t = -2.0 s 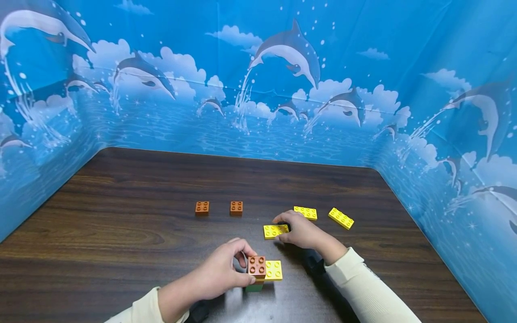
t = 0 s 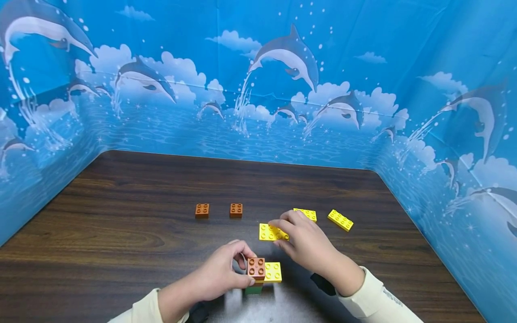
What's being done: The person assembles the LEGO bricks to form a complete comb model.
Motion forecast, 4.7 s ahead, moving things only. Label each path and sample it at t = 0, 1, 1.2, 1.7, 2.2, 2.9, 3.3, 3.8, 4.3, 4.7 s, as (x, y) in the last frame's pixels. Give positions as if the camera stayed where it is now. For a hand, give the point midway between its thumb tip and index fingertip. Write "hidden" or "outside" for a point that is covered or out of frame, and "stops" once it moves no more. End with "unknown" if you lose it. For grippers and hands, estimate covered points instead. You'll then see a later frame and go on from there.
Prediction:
yellow 2x4 LEGO plate: (274, 232) (272, 257) (270, 260) (266, 264) stops
left hand: (249, 272) (248, 272) (247, 272) (247, 273) (249, 271) (249, 263) (248, 263) (248, 264) (244, 259) (223, 227)
right hand: (266, 237) (263, 260) (262, 263) (258, 268) stops

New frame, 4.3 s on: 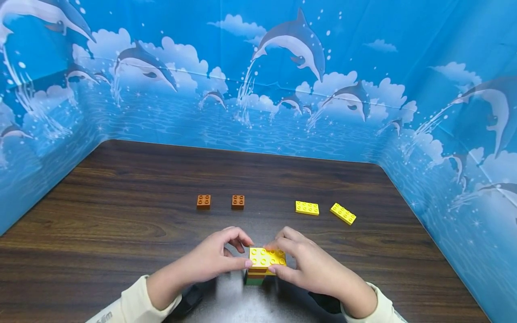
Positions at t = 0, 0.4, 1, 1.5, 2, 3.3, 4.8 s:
orange-brown 2x2 LEGO brick: (204, 201) (204, 201) (204, 201) (204, 201) (204, 202) (206, 197) (239, 217)
left hand: (246, 252) (225, 220) (196, 192) (193, 193) (198, 199) (202, 198) (233, 216)

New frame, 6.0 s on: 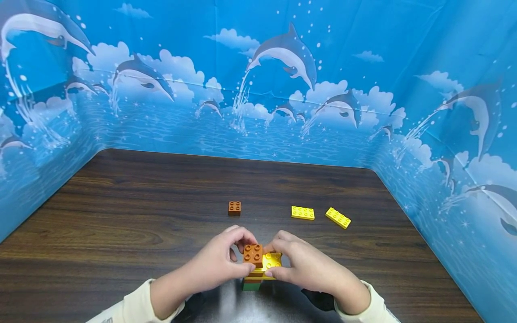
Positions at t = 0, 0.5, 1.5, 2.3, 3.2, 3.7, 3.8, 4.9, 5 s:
right hand: (257, 267) (256, 266) (258, 261) (253, 258) (255, 260) (259, 247) (265, 237) (292, 209) (293, 209)

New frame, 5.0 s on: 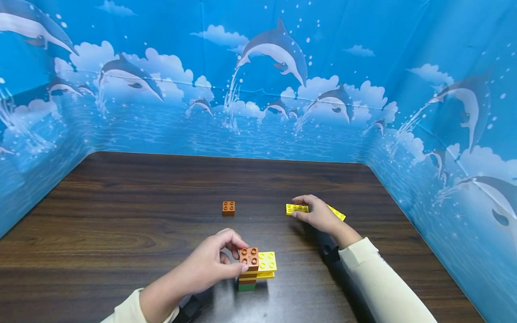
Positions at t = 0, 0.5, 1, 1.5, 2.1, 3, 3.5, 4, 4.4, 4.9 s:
yellow 2x4 LEGO plate: (297, 210) (297, 210) (297, 211) (295, 210) (288, 201) (271, 219) (263, 243) (255, 253) (255, 257) (254, 258)
right hand: (287, 208) (290, 208) (291, 211) (290, 210) (281, 202) (265, 222) (258, 243) (251, 252) (251, 256) (251, 257)

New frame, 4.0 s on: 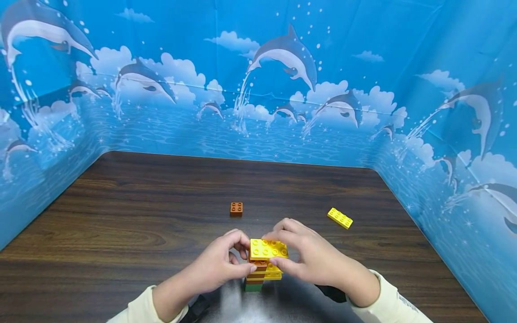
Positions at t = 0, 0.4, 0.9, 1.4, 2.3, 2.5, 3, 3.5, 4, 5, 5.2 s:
left hand: (249, 258) (249, 259) (250, 258) (250, 259) (251, 259) (251, 258) (250, 254) (249, 256) (247, 246) (230, 200) (230, 202)

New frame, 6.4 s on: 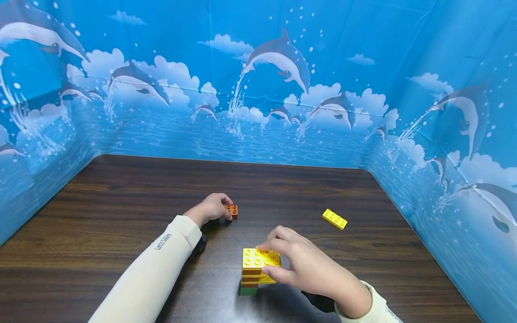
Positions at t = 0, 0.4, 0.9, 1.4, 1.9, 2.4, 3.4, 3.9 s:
orange-brown 2x2 LEGO brick: (231, 211) (233, 210) (232, 203) (230, 202) (235, 207) (243, 223) (249, 251) (251, 255)
left hand: (225, 213) (226, 211) (226, 204) (224, 202) (230, 208) (238, 223) (246, 252) (247, 257)

